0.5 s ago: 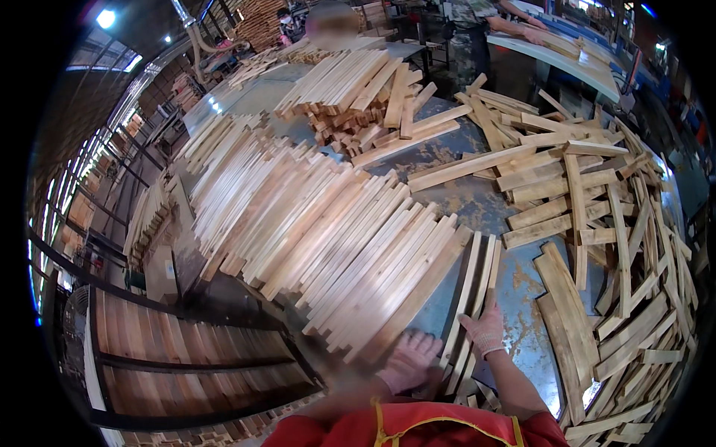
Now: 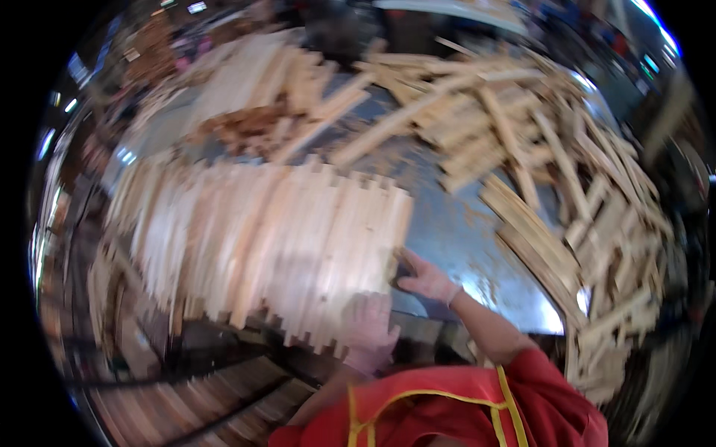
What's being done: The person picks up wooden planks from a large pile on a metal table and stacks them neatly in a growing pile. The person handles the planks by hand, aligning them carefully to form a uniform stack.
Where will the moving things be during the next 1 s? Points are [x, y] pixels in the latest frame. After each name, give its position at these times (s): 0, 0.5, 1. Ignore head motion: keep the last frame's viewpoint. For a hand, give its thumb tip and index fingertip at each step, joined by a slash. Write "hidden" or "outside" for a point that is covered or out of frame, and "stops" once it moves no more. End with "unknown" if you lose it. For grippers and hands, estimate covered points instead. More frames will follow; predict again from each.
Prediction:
single wooden plank: [538, 276] [528, 252] [443, 241]
left hand: [392, 329]/[382, 300] [446, 327]/[445, 296] [424, 286]/[416, 272]
right hand: [401, 282]/[404, 249] [525, 267]/[526, 245] [528, 237]/[534, 226]

